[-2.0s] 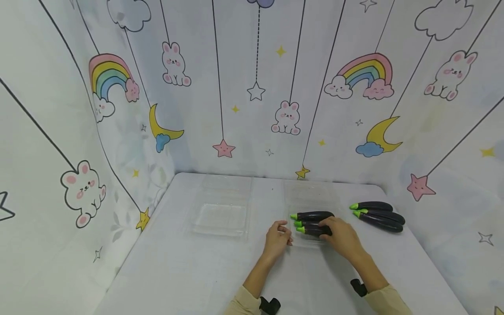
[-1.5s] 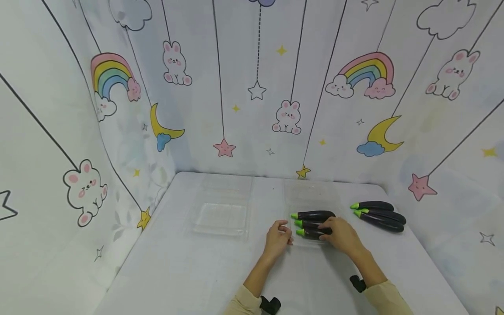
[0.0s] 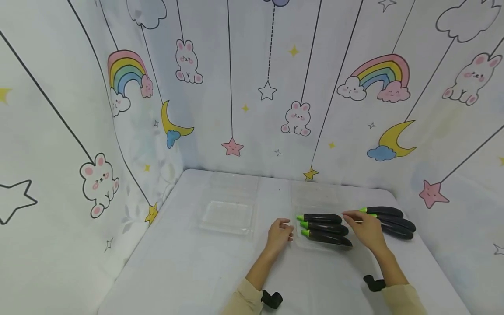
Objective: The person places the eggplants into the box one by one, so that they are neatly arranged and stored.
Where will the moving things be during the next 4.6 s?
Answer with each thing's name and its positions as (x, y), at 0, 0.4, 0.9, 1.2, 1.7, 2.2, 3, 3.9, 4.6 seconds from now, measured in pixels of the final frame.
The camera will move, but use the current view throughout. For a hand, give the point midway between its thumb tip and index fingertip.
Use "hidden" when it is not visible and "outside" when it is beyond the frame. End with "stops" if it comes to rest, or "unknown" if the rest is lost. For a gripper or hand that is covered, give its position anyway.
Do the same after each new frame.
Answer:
left hand: (293, 224) (292, 211) (292, 204) stops
right hand: (347, 216) (358, 209) (358, 207) (355, 208) (349, 207) (350, 207) (351, 208) (352, 211) (357, 216)

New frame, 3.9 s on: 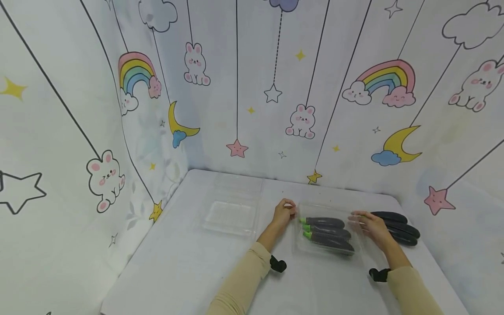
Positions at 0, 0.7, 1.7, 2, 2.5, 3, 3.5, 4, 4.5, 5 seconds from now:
dark eggplant with green stem: (330, 242) (330, 242) (330, 242) (330, 242) (330, 242) (330, 242) (330, 244) (332, 241) (337, 239) (340, 237)
clear plastic clamshell box: (328, 230) (327, 231) (328, 233) (329, 233) (328, 233) (328, 234) (328, 234) (331, 230) (335, 228) (339, 228)
left hand: (298, 208) (298, 206) (295, 226) (298, 235) (300, 242) (301, 243) (300, 243) (305, 241) (309, 239) (313, 237)
right hand: (356, 215) (361, 220) (370, 243) (369, 251) (365, 256) (367, 259) (367, 259) (371, 253) (376, 251) (380, 249)

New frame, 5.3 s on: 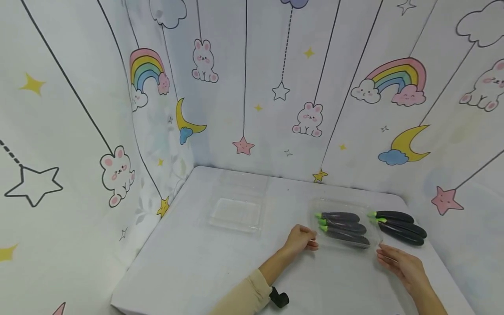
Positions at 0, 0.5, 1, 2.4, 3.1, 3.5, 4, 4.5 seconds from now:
left hand: (316, 233) (301, 226) (264, 211) (203, 205) (208, 206) (209, 206) (211, 207) (214, 209)
right hand: (386, 248) (399, 239) (395, 235) (403, 231) (409, 235) (409, 236) (411, 235) (414, 231)

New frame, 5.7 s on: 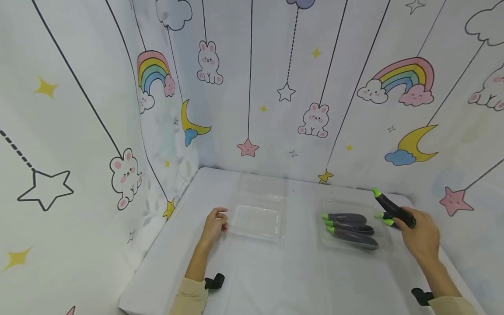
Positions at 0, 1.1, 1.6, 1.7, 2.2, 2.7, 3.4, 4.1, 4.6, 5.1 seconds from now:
clear plastic clamshell box: (256, 218) (264, 222) (267, 222) stops
dark eggplant with green stem: (395, 209) (341, 196) (315, 197) (309, 198) (289, 203) (279, 204) (273, 206) (269, 210) stops
left hand: (228, 214) (237, 217) (239, 219) stops
right hand: (404, 215) (348, 201) (321, 200) (316, 201) (296, 205) (286, 206) (280, 208) (276, 212) (276, 212) (278, 208)

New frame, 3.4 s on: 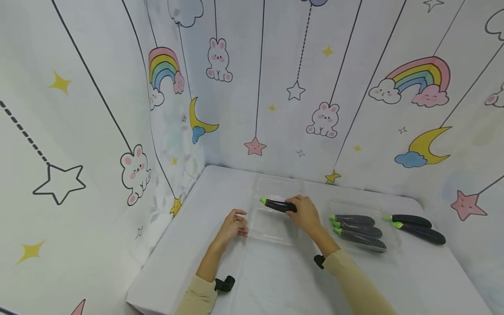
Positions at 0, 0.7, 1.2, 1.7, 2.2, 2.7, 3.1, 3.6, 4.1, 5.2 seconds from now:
dark eggplant with green stem: (421, 231) (421, 231) (421, 231) (421, 231) (421, 231) (421, 231) (421, 231) (421, 231) (421, 231) (411, 226)
right hand: (288, 208) (283, 212) (284, 211) (285, 208) (298, 202) (322, 199) (336, 200) (355, 205) (375, 207) (413, 218)

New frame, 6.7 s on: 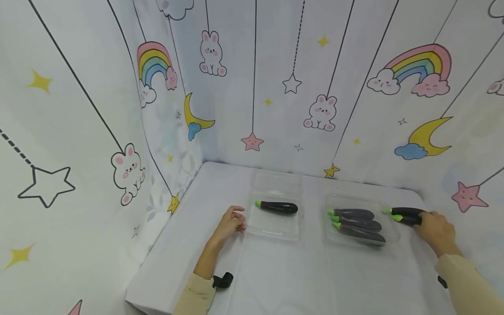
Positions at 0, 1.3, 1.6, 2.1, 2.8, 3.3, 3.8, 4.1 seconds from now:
dark eggplant with green stem: (412, 220) (417, 215) (417, 211) (418, 203) (417, 198) (412, 195) (404, 194) (398, 194)
right hand: (425, 224) (428, 222) (428, 215) (428, 206) (424, 200) (419, 197) (409, 195) (405, 196)

